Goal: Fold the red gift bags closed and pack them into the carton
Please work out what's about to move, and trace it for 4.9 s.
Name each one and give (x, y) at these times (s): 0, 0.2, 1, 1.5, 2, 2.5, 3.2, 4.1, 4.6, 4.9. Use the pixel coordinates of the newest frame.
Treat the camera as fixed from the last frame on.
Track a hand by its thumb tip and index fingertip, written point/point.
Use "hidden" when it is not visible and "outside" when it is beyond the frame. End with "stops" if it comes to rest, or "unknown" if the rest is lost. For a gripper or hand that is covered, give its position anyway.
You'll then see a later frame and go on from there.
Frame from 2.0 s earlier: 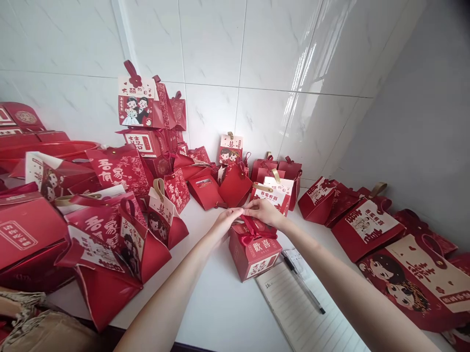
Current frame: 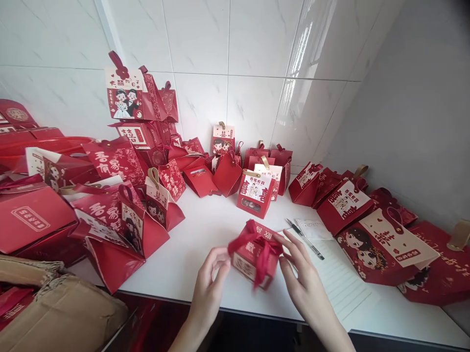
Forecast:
red gift box with ribbon bow: (256, 253) (259, 258) (259, 268) (261, 280) (262, 289) (240, 270) (250, 278) (248, 278) (249, 279) (252, 290)
left hand: (230, 257)/(234, 252) (225, 266)/(231, 262) (251, 253)/(256, 233) (250, 265)/(273, 250) (256, 277)/(265, 285) (157, 188)/(159, 197) (164, 211)/(165, 221) (232, 255)/(220, 268) (228, 261)/(211, 269) (235, 255)/(219, 265)
right hand: (282, 254)/(272, 237) (294, 255)/(285, 239) (277, 283)/(267, 277) (330, 200)/(329, 198) (324, 190)/(322, 189) (326, 196)/(323, 198) (338, 210)/(337, 212) (270, 262)/(276, 273) (272, 270)/(283, 279) (263, 270)/(265, 279)

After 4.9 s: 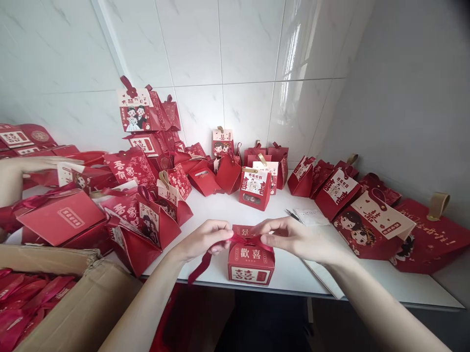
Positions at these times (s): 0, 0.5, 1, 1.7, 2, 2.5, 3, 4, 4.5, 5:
left hand: (237, 233)/(225, 243) (230, 243)/(239, 241) (241, 223)/(249, 233) (244, 222)/(243, 224) (242, 236)/(243, 243) (244, 236)/(244, 245) (243, 226)/(240, 234) (234, 228)/(234, 235) (228, 249)/(226, 256) (230, 256)/(229, 263)
right hand: (258, 237)/(262, 248) (248, 234)/(238, 235) (247, 236)/(245, 231) (246, 236)/(245, 241) (248, 232)/(247, 236) (250, 232)/(248, 235) (249, 229)/(248, 233) (267, 236)/(260, 240) (279, 241)/(279, 248) (261, 239)/(269, 256)

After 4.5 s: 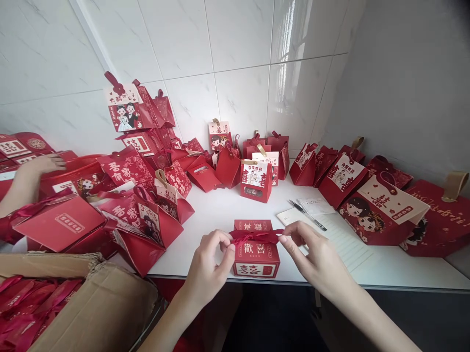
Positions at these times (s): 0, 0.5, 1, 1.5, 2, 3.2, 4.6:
red gift box with ribbon bow: (255, 249) (255, 248) (251, 248) (253, 254) (259, 261) (254, 255) (256, 259)
left hand: (230, 245)/(228, 253) (232, 252)/(232, 259) (233, 247)/(228, 240) (244, 239)/(250, 234) (248, 246)/(255, 244) (237, 244)/(223, 263) (250, 242)/(252, 247)
right hand: (282, 235)/(283, 242) (264, 233)/(273, 250) (271, 225)/(282, 244) (232, 224)/(230, 228) (239, 218)/(238, 222) (267, 245)/(283, 261) (273, 231)/(275, 242)

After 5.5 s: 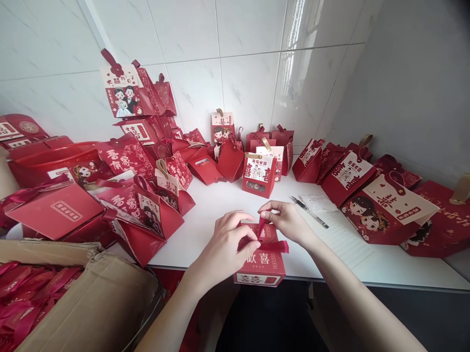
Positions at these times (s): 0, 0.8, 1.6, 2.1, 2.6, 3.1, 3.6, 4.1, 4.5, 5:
left hand: (255, 242)/(254, 246) (256, 242)/(255, 244) (257, 242)/(256, 248) (256, 242)/(255, 247) (256, 243)/(252, 251) (239, 232)/(231, 243) (244, 240)/(231, 254) (239, 241)/(228, 254) (248, 241)/(228, 258) (244, 242)/(227, 257)
right hand: (260, 211)/(259, 215) (234, 219)/(249, 225) (242, 198)/(246, 203) (255, 209)/(263, 216) (262, 200)/(266, 208) (283, 228)/(293, 249) (275, 240)/(287, 260) (283, 233)/(295, 255) (278, 238)/(289, 259) (283, 239)/(295, 260)

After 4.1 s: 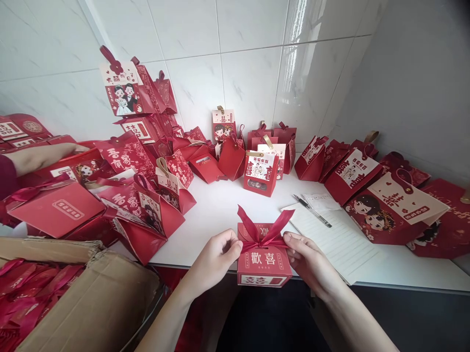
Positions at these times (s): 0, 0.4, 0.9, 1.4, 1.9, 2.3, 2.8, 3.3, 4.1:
red gift box with ribbon bow: (263, 255) (263, 256) (264, 257) (263, 256) (263, 252) (249, 235) (251, 236) stops
left hand: (240, 240)/(229, 253) (248, 240)/(228, 258) (244, 241)/(227, 256) (237, 237)/(228, 250) (268, 270)/(256, 233) (217, 227)/(217, 212) (238, 224)/(238, 215) (252, 225)/(251, 225) (252, 227)/(253, 221)
right hand: (285, 233)/(297, 254) (280, 237)/(291, 259) (285, 239)/(296, 260) (294, 234)/(297, 257) (283, 219)/(278, 225) (273, 241)/(270, 252) (257, 265)/(251, 285) (244, 281)/(236, 296) (279, 264)/(288, 285)

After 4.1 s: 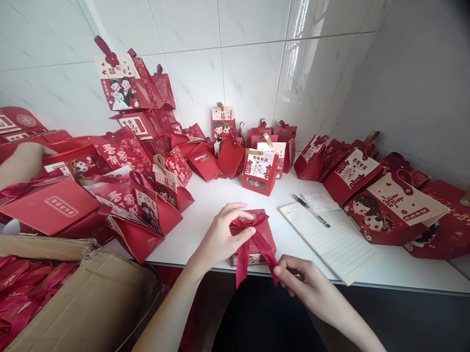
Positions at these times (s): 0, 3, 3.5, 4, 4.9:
red gift box with ribbon bow: (252, 238) outside outside hidden hidden
lined notebook: (331, 239) (331, 239) (331, 239) (331, 239) (324, 232)
black and clear pen: (311, 211) (311, 211) (311, 211) (308, 202) (324, 202)
left hand: (250, 227)/(252, 220) outside unknown

